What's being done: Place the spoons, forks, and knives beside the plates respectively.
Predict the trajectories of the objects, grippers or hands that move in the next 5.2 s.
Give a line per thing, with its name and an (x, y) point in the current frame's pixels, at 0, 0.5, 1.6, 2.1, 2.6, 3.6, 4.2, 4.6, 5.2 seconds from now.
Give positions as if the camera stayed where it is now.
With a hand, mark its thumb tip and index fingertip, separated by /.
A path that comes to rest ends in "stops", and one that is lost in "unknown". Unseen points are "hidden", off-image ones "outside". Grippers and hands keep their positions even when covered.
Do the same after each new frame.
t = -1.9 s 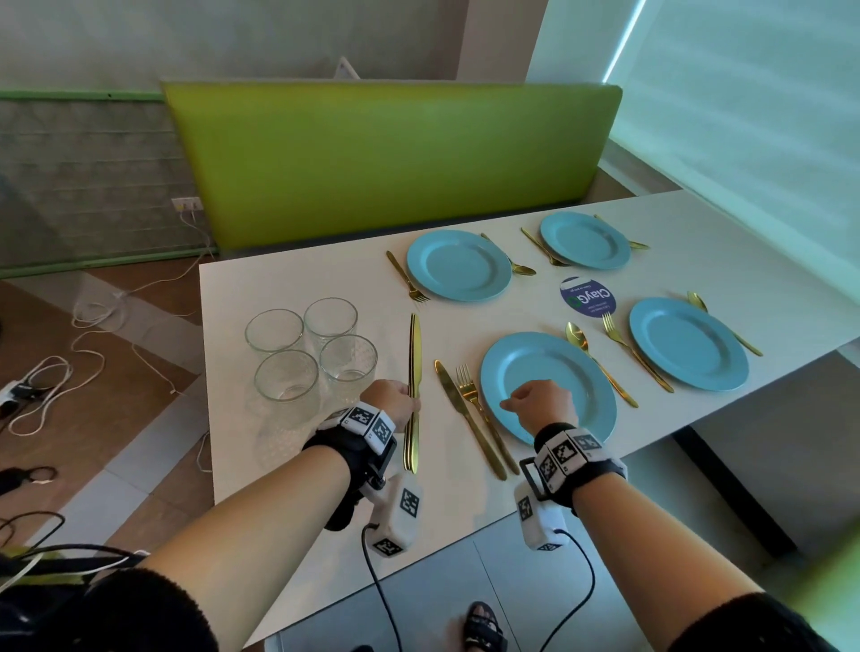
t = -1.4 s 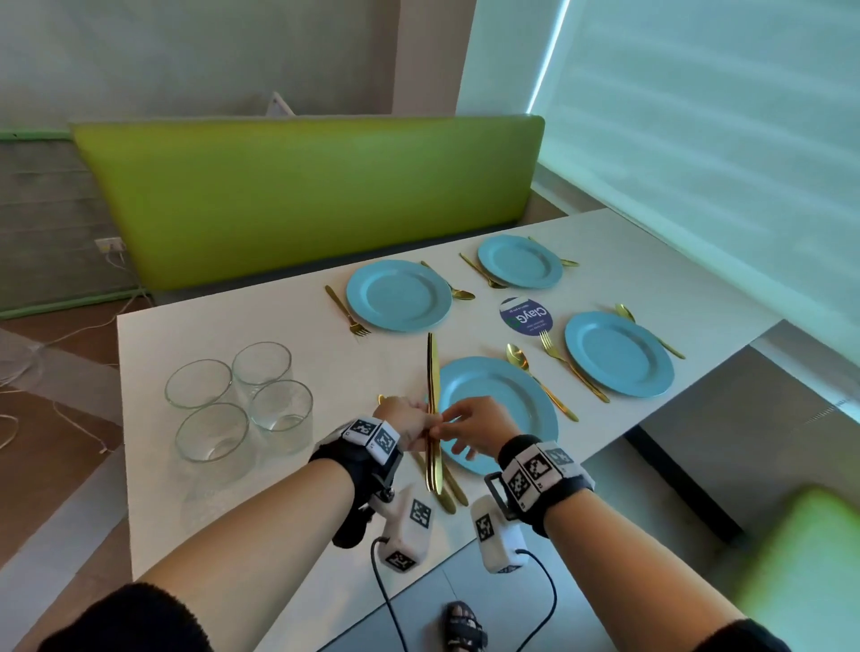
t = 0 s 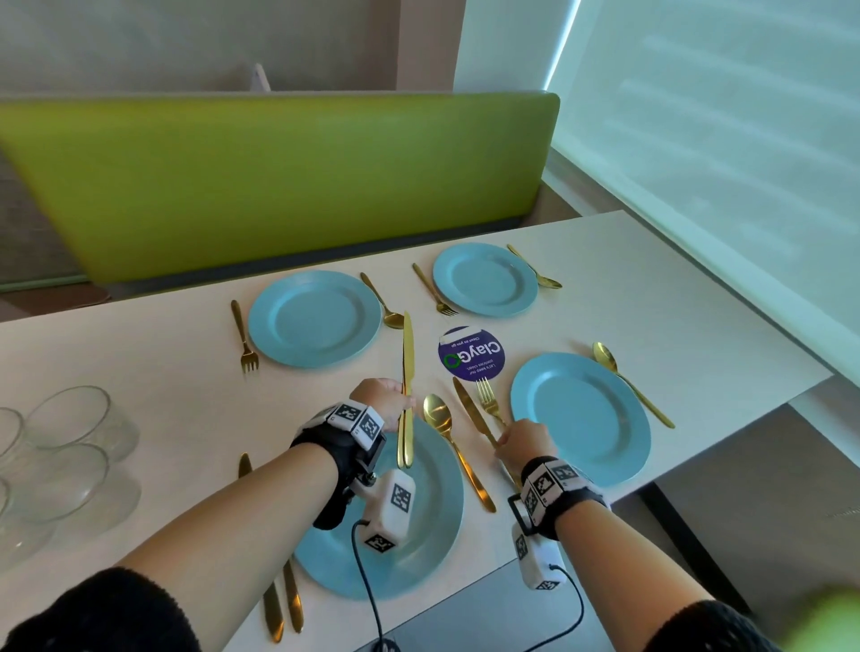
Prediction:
gold knife: (481, 423) (481, 419) (503, 427) stops
gold knife: (408, 390) (414, 389) (410, 391) (340, 420) (343, 366) (417, 288) (414, 283) (413, 283) (425, 302)
gold knife: (404, 393) (410, 392) (402, 384) (349, 370) (305, 326) (280, 298) (289, 296) (295, 301) (307, 361)
left hand: (415, 400)/(415, 400) (421, 401)/(420, 399) (418, 405)/(411, 408) (365, 417)/(359, 411) (322, 349)/(316, 349) (289, 309)/(293, 305) (297, 309)/(300, 304) (300, 320)/(306, 310) (296, 372)/(301, 342)
right hand: (504, 442)/(502, 441) (514, 437)/(513, 435) (461, 405)/(458, 401) (371, 401)/(356, 394) (361, 355)/(356, 357) (425, 296)/(429, 300) (426, 288)/(428, 291) (423, 293)/(426, 295) (307, 346)/(302, 350)

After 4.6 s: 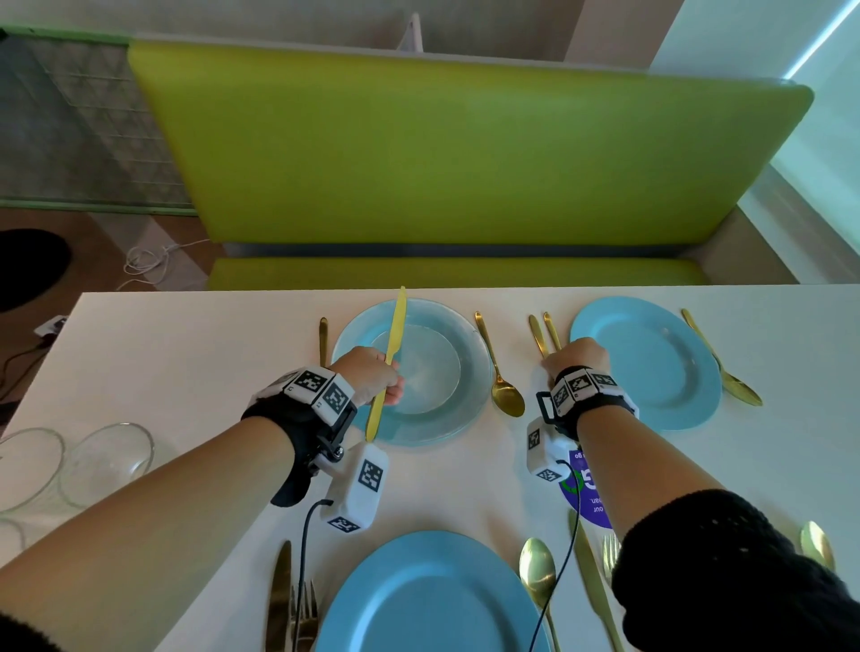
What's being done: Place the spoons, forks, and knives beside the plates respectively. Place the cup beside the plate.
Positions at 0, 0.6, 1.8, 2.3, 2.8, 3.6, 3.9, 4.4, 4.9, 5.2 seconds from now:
gold knife: (542, 347) (551, 372) stops
gold knife: (388, 362) (389, 464) (286, 381) (300, 362) (301, 352) (306, 391) stops
left hand: (389, 380)/(399, 373) (367, 476)/(384, 420) (218, 333)/(229, 320) (219, 327)/(227, 320) (227, 329)/(230, 324) (232, 363)/(238, 354) (207, 466)/(221, 453) outside outside (19, 625)/(1, 524)
right hand: (551, 363)/(555, 368) (388, 447)/(382, 441) (294, 394)/(305, 395) (305, 375)/(315, 376) (307, 362)/(315, 364) (310, 369)/(316, 374) (303, 461)/(322, 465) (181, 649)/(221, 613) (75, 640)/(186, 536) (66, 619)/(175, 520)

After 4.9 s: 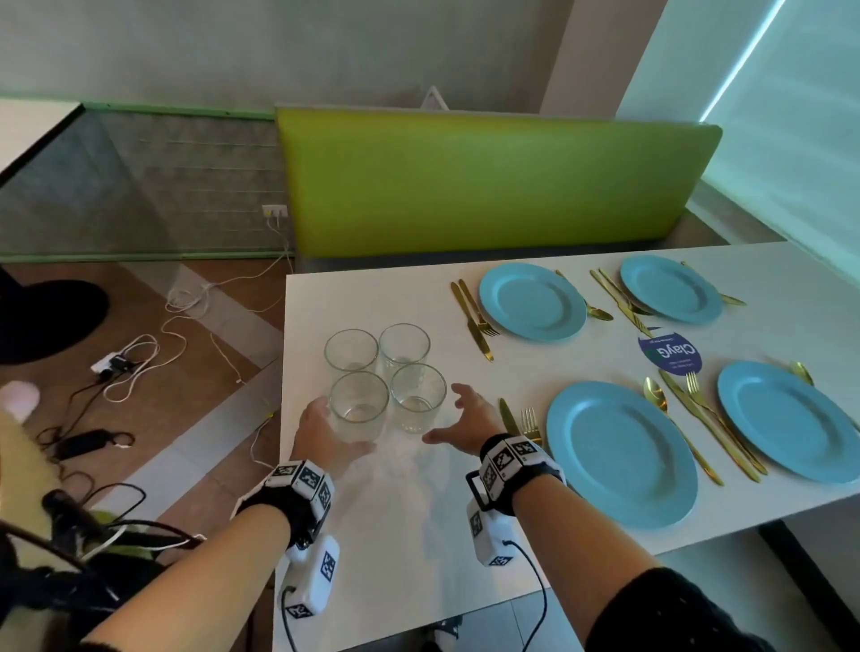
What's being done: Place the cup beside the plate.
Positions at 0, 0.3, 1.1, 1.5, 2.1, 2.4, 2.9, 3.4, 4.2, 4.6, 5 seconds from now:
clear drinking glass: (360, 409) (358, 408) (420, 390) (580, 328) (670, 303) (671, 308) (679, 316) (694, 327) stops
clear drinking glass: (418, 399) (418, 399) (510, 377) (675, 348) (770, 325) stops
left hand: (378, 448)/(325, 408) (383, 436)/(333, 395) (443, 419)/(404, 372) (599, 358)/(561, 311) (689, 324)/(650, 297) (690, 327)/(650, 300) (700, 334)/(659, 310) (707, 347)/(676, 318) (673, 354)/(624, 315) (522, 404)/(506, 405) (377, 395)/(332, 402)
right hand: (424, 436)/(454, 388) (405, 434)/(438, 386) (484, 405)/(517, 373) (645, 363)/(685, 350) (741, 326)/(776, 336) (750, 322)/(789, 336) (755, 330)/(792, 342) (759, 341)/(812, 341) (755, 347)/(814, 345) (580, 347)/(600, 347) (421, 381)/(445, 349)

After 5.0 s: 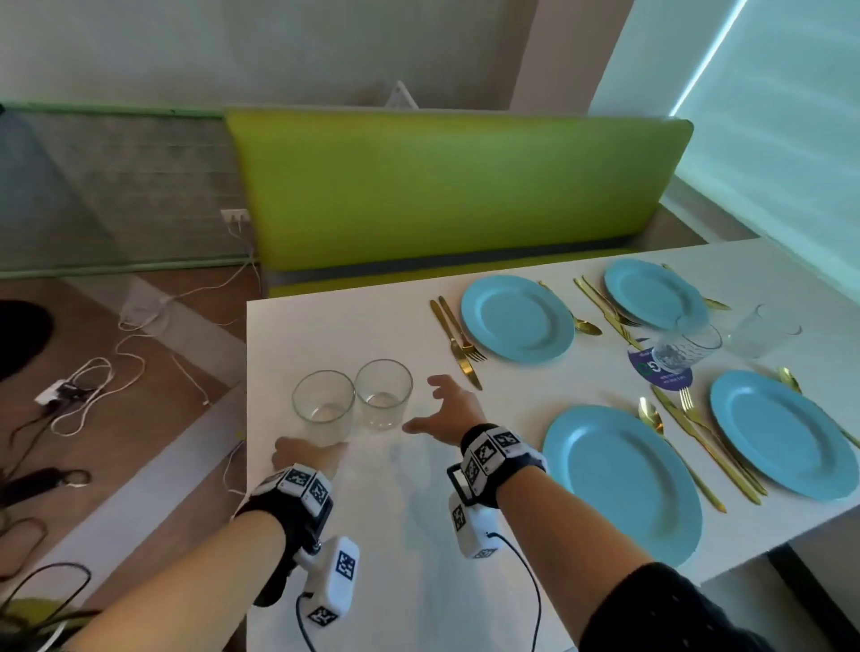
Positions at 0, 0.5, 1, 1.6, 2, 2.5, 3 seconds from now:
clear drinking glass: (325, 407) (325, 406) (415, 366) (524, 352) (530, 354) (535, 358) (531, 381)
clear drinking glass: (384, 394) (385, 393) (505, 357) (639, 354) (632, 354) stops
left hand: (356, 442)/(305, 451) (354, 427)/(307, 385) (438, 391)/(394, 349) (543, 377)/(500, 336) (546, 377)/(506, 340) (553, 383)/(511, 344) (545, 407)/(510, 364)
right hand: (404, 425)/(429, 383) (366, 424)/(400, 378) (482, 378)/(516, 351) (609, 363)/(652, 357) (608, 366)/(646, 360) (610, 369)/(651, 362) (627, 385)/(666, 363)

